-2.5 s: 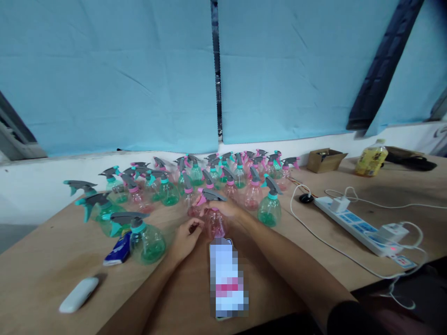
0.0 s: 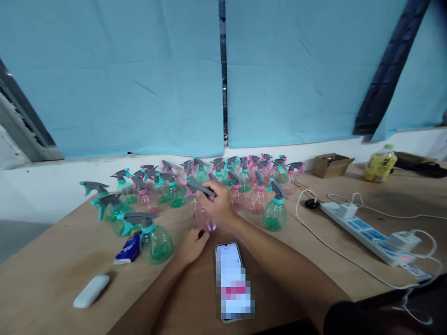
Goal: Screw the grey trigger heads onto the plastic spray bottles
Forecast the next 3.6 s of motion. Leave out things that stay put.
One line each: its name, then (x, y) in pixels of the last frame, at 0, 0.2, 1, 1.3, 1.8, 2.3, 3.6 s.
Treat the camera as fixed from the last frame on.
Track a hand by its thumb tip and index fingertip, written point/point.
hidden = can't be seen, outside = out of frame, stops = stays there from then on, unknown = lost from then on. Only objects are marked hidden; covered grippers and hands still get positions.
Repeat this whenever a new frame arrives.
pink spray bottle with grey trigger: (205, 210) (184, 203) (174, 216) stops
pink spray bottle with grey trigger: (199, 202) (199, 202) (199, 202) (199, 202) (199, 202) (203, 208) (226, 217)
left hand: (207, 232)/(210, 235) (211, 233)/(214, 237) (207, 237)/(211, 232) (211, 234)/(215, 233) (211, 233)/(215, 235) (208, 234)/(210, 237) (216, 233)/(216, 240)
right hand: (198, 194)/(199, 194) (179, 186)/(178, 184) (163, 200)/(165, 198) (166, 204)/(169, 205) (188, 191)/(187, 183) (195, 196)/(195, 182) (220, 207)/(213, 205)

